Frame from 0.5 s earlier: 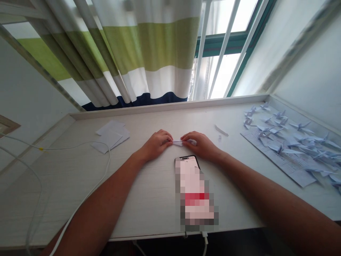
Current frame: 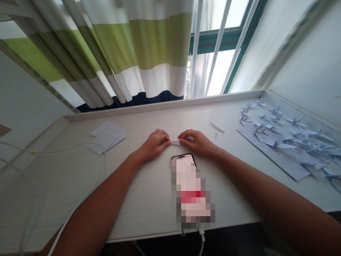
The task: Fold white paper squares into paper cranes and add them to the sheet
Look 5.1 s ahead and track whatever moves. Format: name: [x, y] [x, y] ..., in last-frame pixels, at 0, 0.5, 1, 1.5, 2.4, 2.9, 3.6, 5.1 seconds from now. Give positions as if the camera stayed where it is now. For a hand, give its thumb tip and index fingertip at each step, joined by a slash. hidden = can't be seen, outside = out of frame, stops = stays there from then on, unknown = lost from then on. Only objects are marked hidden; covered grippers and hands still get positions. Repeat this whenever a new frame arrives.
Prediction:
partly folded white paper crane: [175, 142] [176, 142] [176, 143] [175, 143] [173, 143] [176, 138] [173, 142] [175, 150]
left hand: [171, 143]/[170, 144] [174, 144]/[175, 146] [175, 146]/[177, 147] [172, 144]/[173, 145] [169, 140]/[167, 137] [175, 137]/[168, 137] [175, 133]/[173, 129] [180, 138]/[179, 139]
right hand: [180, 140]/[180, 143] [180, 144]/[177, 143] [181, 144]/[178, 146] [181, 144]/[178, 146] [177, 143]/[175, 144] [177, 141]/[176, 130] [178, 137]/[176, 139] [175, 143]/[177, 145]

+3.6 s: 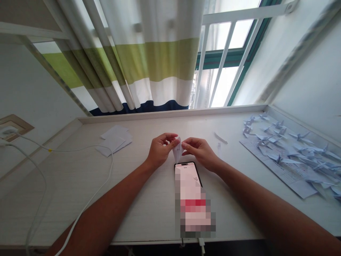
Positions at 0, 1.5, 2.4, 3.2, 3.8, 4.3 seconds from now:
partly folded white paper crane: [177, 149] [178, 157] [181, 155] [185, 157] stops
left hand: [180, 140]/[178, 137] [184, 146]/[183, 147] [183, 144]/[183, 145] stops

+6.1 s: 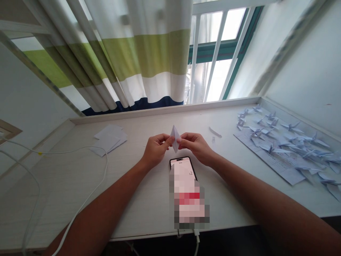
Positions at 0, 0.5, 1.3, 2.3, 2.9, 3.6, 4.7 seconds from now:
partly folded white paper crane: [175, 139] [176, 141] [179, 149] [179, 149] [173, 136] [174, 137] [179, 150]
left hand: [175, 137]/[175, 142] [179, 141]/[178, 144] [184, 149]/[180, 152] [184, 150]/[180, 152] [169, 140]/[175, 135] [172, 143]/[177, 140] [179, 141]/[177, 142]
right hand: [177, 140]/[177, 144] [176, 137]/[180, 144] [178, 138]/[173, 145] [180, 138]/[179, 141] [180, 137]/[179, 131] [183, 136]/[183, 130] [178, 140]/[178, 133]

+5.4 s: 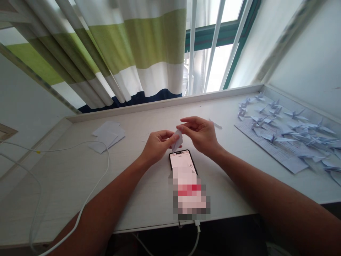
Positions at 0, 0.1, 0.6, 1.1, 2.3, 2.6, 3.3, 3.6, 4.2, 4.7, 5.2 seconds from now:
partly folded white paper crane: [177, 140] [179, 138] [175, 134] [175, 129] [176, 141] [175, 140] stops
left hand: [180, 135]/[179, 137] [183, 137]/[182, 139] [177, 131]/[177, 135] [180, 134]/[178, 138] [174, 142]/[176, 143] [176, 142]/[177, 144] [174, 140]/[175, 142] [174, 140]/[174, 141] [174, 140]/[175, 137] [174, 140]/[175, 137] [172, 138]/[176, 138]
right hand: [179, 127]/[180, 121] [181, 125]/[182, 118] [175, 131]/[177, 136] [177, 130]/[179, 124] [180, 142]/[177, 143] [179, 142]/[177, 143] [179, 139]/[174, 132] [179, 138]/[176, 134] [179, 139]/[175, 135] [178, 138]/[175, 131] [179, 142]/[175, 140]

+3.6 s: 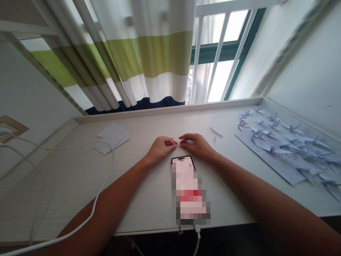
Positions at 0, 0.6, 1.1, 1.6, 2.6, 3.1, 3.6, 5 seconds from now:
right hand: [181, 144]/[178, 140] [181, 145]/[178, 141] [181, 144]/[178, 137] [181, 148]/[177, 146] [181, 147]/[178, 148] [180, 147]/[179, 148] [180, 145]/[180, 147] [185, 143]/[180, 143]

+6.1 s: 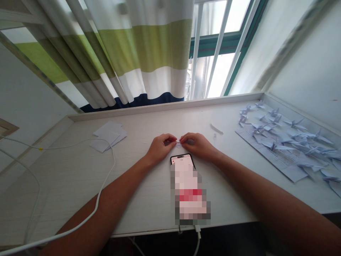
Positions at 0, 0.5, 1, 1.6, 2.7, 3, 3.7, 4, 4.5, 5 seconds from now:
left hand: [176, 143]/[177, 141] [177, 144]/[179, 139] [176, 144]/[177, 129] [178, 143]/[180, 135] [177, 147]/[179, 142] [176, 141]/[180, 140] [180, 140]/[178, 138] [177, 142]/[178, 138] [180, 146]/[182, 146] [180, 144]/[181, 146]
right hand: [184, 144]/[180, 145] [182, 143]/[180, 146] [181, 143]/[180, 145] [181, 141]/[179, 140] [182, 146]/[177, 141] [181, 144]/[177, 139] [181, 138]/[183, 142] [183, 141]/[180, 141] [182, 145]/[179, 147] [183, 144]/[181, 146]

